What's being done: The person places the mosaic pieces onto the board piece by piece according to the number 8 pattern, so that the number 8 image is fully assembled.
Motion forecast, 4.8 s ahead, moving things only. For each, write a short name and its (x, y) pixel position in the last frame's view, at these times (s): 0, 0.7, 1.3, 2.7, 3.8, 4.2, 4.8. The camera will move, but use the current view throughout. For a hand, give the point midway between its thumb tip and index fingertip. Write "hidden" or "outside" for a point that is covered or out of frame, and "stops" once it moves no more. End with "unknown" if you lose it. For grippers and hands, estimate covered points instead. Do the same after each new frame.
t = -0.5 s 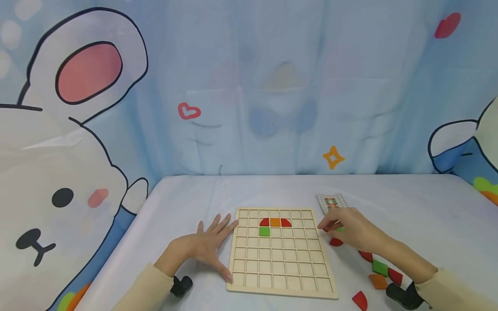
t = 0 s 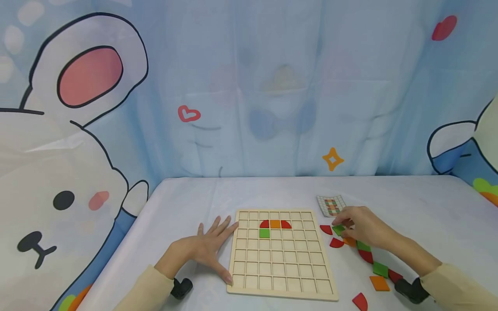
green square tile: (338, 230) (338, 230) (339, 231) (296, 232) (288, 234) stops
right hand: (346, 229) (345, 229) (347, 230) (303, 230) (296, 229) stops

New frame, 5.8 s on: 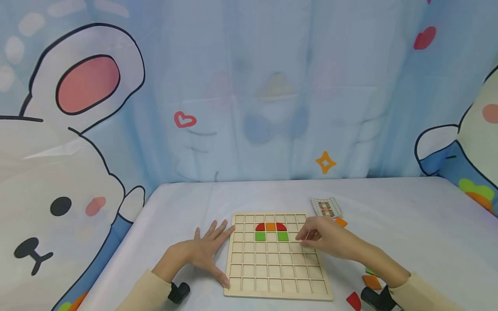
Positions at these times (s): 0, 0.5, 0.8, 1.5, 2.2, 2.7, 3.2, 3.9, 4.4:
red quarter-circle tile: (354, 301) (354, 301) (354, 301) (352, 296) (353, 296) (353, 297) (297, 256) (259, 245) (260, 246)
right hand: (310, 241) (344, 273) (356, 293) (353, 292) (353, 295) (355, 293) (305, 259) (268, 240) (269, 240)

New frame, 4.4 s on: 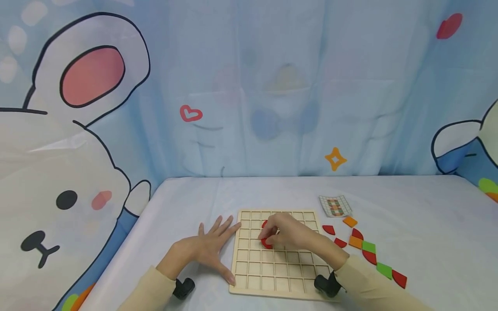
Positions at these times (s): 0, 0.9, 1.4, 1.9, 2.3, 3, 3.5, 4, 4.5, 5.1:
orange square tile: (383, 286) (383, 286) (383, 286) (383, 286) (383, 286) (383, 286) (381, 282) (382, 284) (382, 283) (334, 252)
right hand: (275, 239) (276, 237) (278, 238) (275, 241) (277, 240) (333, 253) (378, 281) (385, 282) (384, 281) (341, 251)

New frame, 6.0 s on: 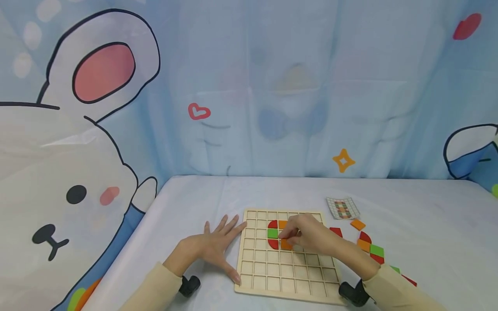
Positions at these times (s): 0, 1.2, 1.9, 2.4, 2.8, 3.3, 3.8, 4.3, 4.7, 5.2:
red quarter-circle tile: (346, 247) (346, 247) (346, 247) (346, 247) (346, 247) (345, 242) (344, 241) (340, 238) (315, 238) (296, 243)
right hand: (294, 239) (294, 241) (302, 240) (336, 237) (352, 238) (351, 243) (349, 241) (347, 238) (324, 237) (306, 240)

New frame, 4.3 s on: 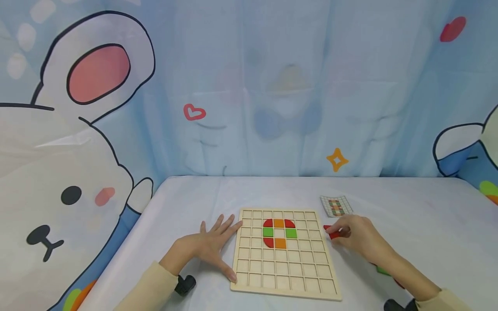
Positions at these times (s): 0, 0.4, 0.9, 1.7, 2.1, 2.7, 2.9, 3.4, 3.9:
red quarter-circle tile: (334, 235) (309, 236) (291, 241) stops
right hand: (340, 236) (318, 235) (301, 238) (299, 241) (298, 241) (300, 240) (301, 241) (309, 242) (357, 246)

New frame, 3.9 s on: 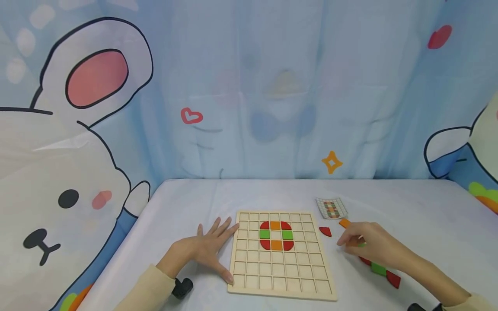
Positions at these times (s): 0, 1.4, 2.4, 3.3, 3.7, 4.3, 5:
orange square tile: (352, 243) (350, 243) (329, 240) (277, 255) stops
right hand: (351, 246) (358, 241) (338, 236) (287, 250) (287, 251) (286, 250) (291, 252)

